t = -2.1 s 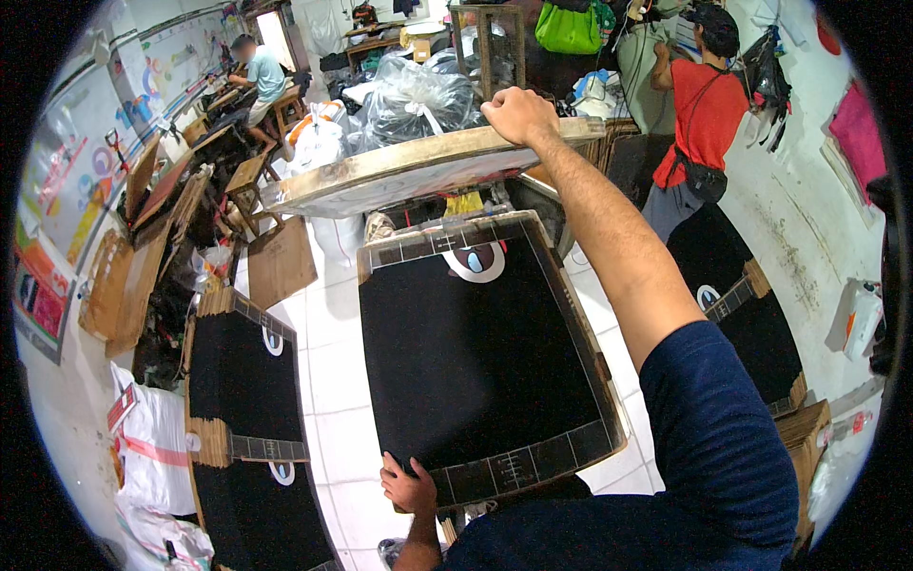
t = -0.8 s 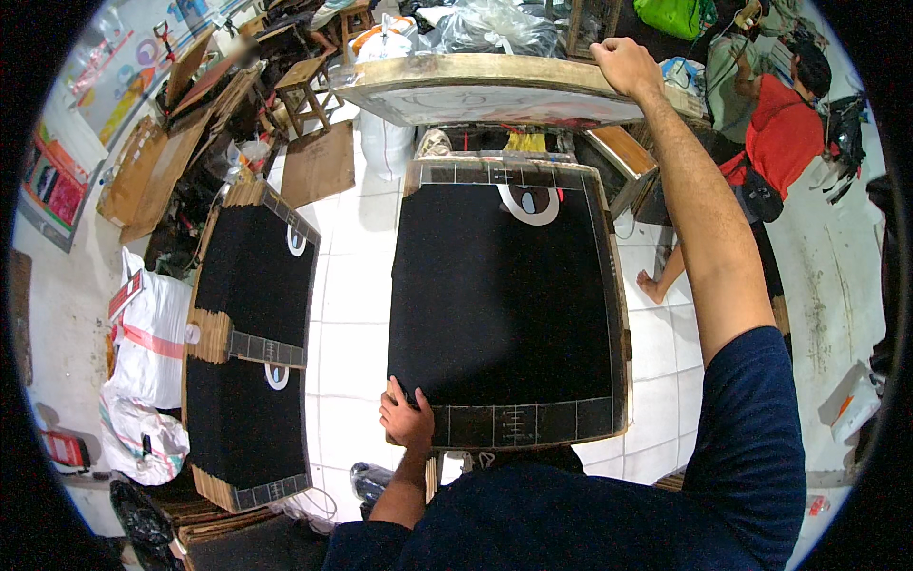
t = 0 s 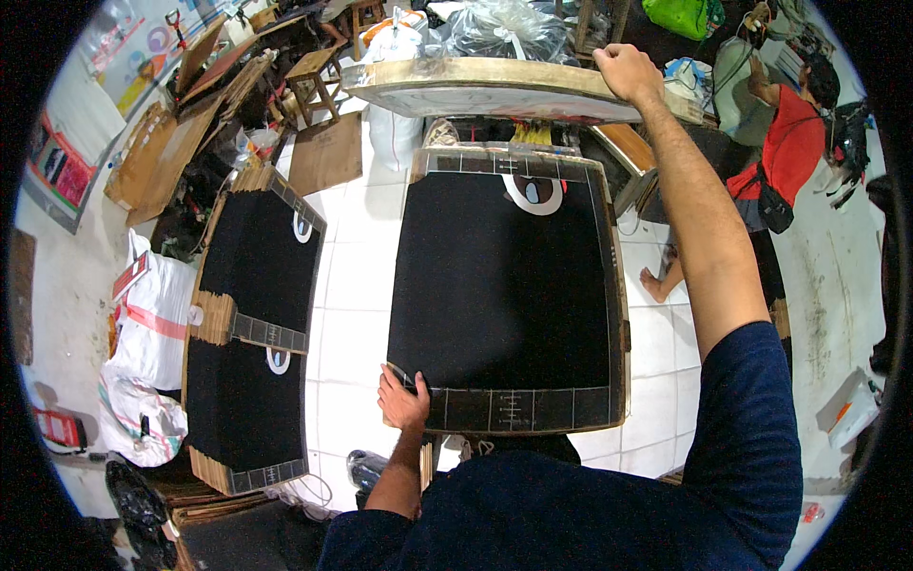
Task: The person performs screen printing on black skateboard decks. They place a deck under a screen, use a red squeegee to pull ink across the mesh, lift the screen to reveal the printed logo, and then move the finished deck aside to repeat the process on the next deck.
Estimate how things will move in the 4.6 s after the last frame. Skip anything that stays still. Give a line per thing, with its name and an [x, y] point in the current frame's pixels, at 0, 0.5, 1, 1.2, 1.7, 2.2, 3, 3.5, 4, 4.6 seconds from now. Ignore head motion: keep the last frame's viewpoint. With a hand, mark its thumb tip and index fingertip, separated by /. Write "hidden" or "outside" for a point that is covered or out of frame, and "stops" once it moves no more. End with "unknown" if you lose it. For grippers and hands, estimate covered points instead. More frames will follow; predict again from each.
board with black printed fabric: hidden hidden hidden hidden hidden hidden hidden hidden [352, 359] [230, 341]
left hand: [419, 375]/[381, 365] [409, 371]/[381, 365] [384, 371]/[392, 382] [375, 370]/[394, 379] [362, 389]/[379, 396] [387, 432]/[394, 439] [424, 437]/[428, 439] [430, 445]/[419, 437] [314, 397]/[315, 404] [132, 485]/[140, 487]
right hand: [596, 54]/[602, 55] [595, 56]/[602, 63] [596, 54]/[603, 60] [593, 57]/[600, 60] [593, 56]/[598, 60] [593, 53]/[597, 57] [600, 46]/[609, 49] [611, 37]/[618, 47] [599, 38]/[607, 45] [591, 36]/[599, 40]

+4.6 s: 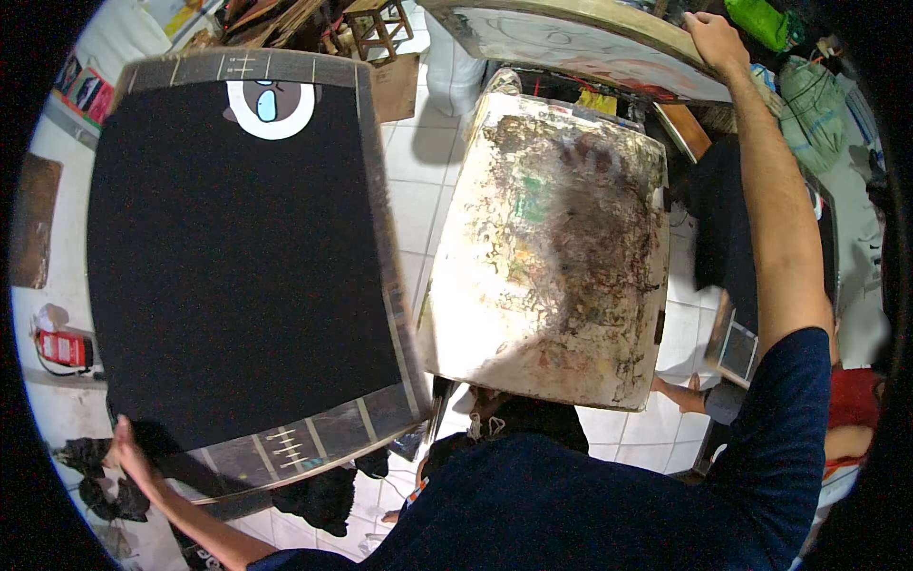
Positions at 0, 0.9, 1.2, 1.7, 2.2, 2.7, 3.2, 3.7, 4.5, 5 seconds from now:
wooden screen printing frame: [585, 50] [587, 43] [581, 39] [591, 40] [572, 184] [555, 202] [553, 203] [553, 203] [558, 194] [558, 190]
small squeegee with red ink: hidden hidden hidden hidden [634, 127] [634, 127] [627, 136] [627, 138] [630, 162] [630, 132]
board with black printed fabric: [250, 264] [547, 256] [549, 256] [554, 252] [561, 266] stops
left hand: [123, 411]/[132, 413] [429, 317]/[405, 316] [425, 314]/[394, 311] [432, 297]/[394, 289] [437, 222]/[458, 229] [507, 290]/[487, 248] [507, 292]/[486, 254] [506, 294]/[487, 255] [500, 276]/[498, 251] [508, 274]/[497, 251]
right hand: [685, 13]/[690, 20] [681, 2]/[688, 12] outside [683, 4]/[693, 18] [619, 230]/[625, 218] [624, 142]/[624, 116] [628, 151]/[628, 140] [633, 153]/[627, 141] [635, 172]/[633, 157] [630, 162]/[634, 139]

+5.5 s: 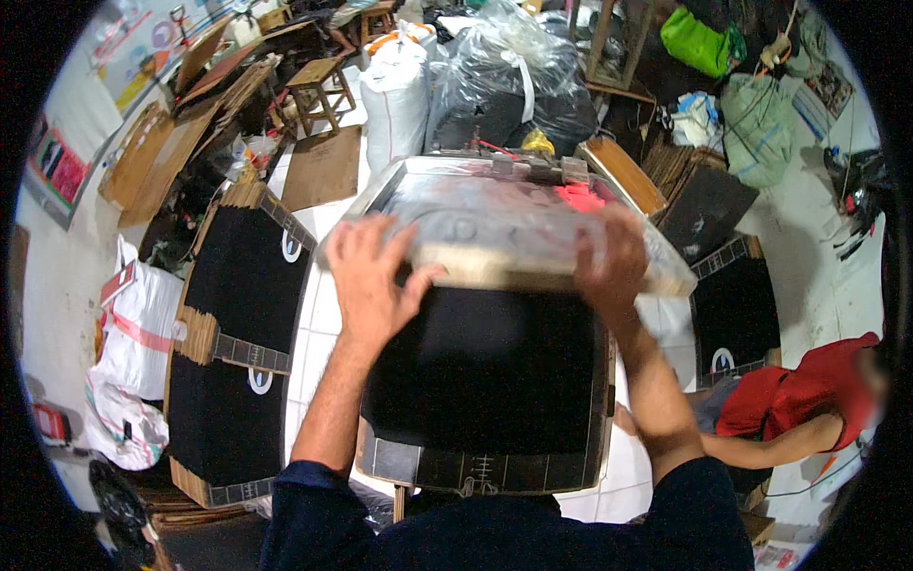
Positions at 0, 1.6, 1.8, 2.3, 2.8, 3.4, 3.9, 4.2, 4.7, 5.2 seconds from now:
wooden screen printing frame: [492, 221] [499, 138] [501, 134] [502, 152] [510, 152] [508, 135] [531, 224] [502, 283] [494, 289] [494, 291]
small squeegee with red ink: [575, 174] [575, 174] [575, 174] [575, 174] [575, 174] [575, 174] [575, 174] [575, 174] [562, 207] [558, 222]
board with black printed fabric: hidden [263, 397] [172, 380] [412, 376] [492, 358] [491, 350] [501, 369] stops
left hand: [427, 281]/[399, 243] [216, 451]/[215, 455] [106, 498]/[119, 508] [303, 451]/[306, 462] [387, 425]/[359, 425] [384, 410]/[351, 405] [360, 317]/[366, 298] [370, 338]/[391, 342] [454, 391]/[425, 354] [450, 390]/[425, 356]
right hand: [577, 233]/[593, 214] [608, 78]/[615, 77] [601, 77]/[607, 77] [597, 102]/[603, 102] [603, 91]/[608, 94] [598, 67]/[603, 73] [578, 202]/[584, 198] [545, 327]/[550, 305] [564, 217]/[563, 195] [564, 232]/[555, 220]

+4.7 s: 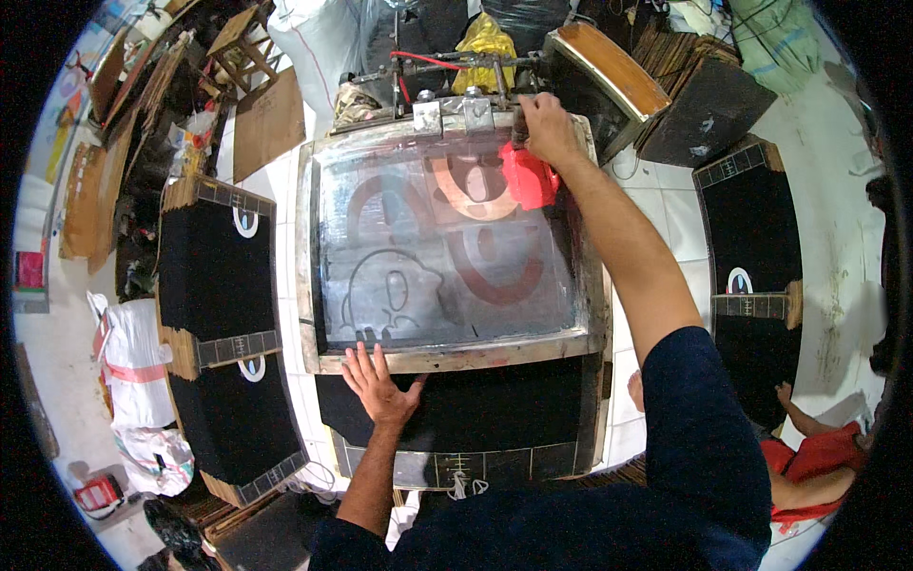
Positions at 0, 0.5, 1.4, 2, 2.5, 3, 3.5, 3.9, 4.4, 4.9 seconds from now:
wooden screen printing frame: [449, 243] [450, 246] [450, 243] [444, 248] [433, 258] [396, 85] [417, 43] [418, 36] [383, 51] [391, 69]
small squeegee with red ink: [522, 128] [517, 153] [534, 178] [526, 124] [534, 129] stops
board with black printed fabric: hidden hidden hidden hidden hidden hidden hidden [356, 385] [182, 442] [340, 367]
left hand: [420, 374]/[376, 344] [415, 375]/[376, 347] [401, 373]/[385, 350] [406, 378]/[384, 357] [395, 380]/[355, 347] [360, 406]/[356, 406] [409, 449]/[399, 441] [345, 441]/[347, 444] [173, 550]/[178, 548] [273, 470]/[280, 474]
right hand: [533, 134]/[528, 104] [535, 156]/[519, 141] [553, 182]/[544, 169] [537, 126]/[529, 99] [509, 330]/[524, 302] outside outside outside outside outside

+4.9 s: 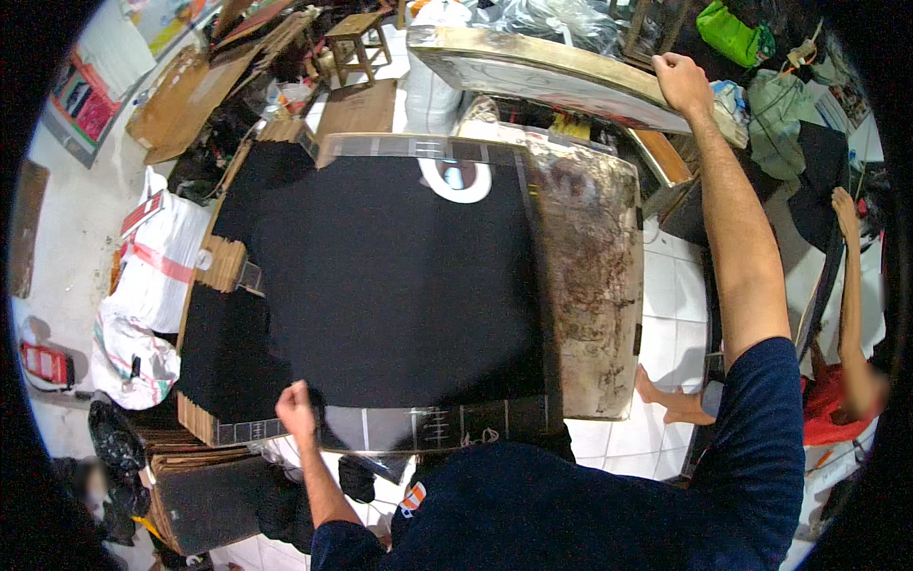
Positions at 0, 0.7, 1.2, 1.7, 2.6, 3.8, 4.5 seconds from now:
wooden screen printing frame: [564, 83] [559, 80] [568, 79] [554, 202] [532, 224] [536, 218] [538, 216]
small squeegee with red ink: [617, 143] [617, 143] [617, 143] [617, 143] [601, 157] [607, 180] [604, 157]
board with black printed fabric: [421, 293] [524, 287] [530, 279] [545, 295] stops
left hand: [302, 383]/[306, 392] [409, 352]/[384, 352] [412, 334]/[384, 331] [424, 234]/[439, 241] [492, 314]/[469, 273] [482, 300]/[478, 276] [491, 296]/[481, 273]
right hand: [655, 58]/[658, 59] [656, 45]/[659, 51] [652, 50]/[654, 56] [589, 250]/[595, 241] [604, 167]/[600, 157] [609, 191]/[609, 178] [605, 198]/[609, 177]

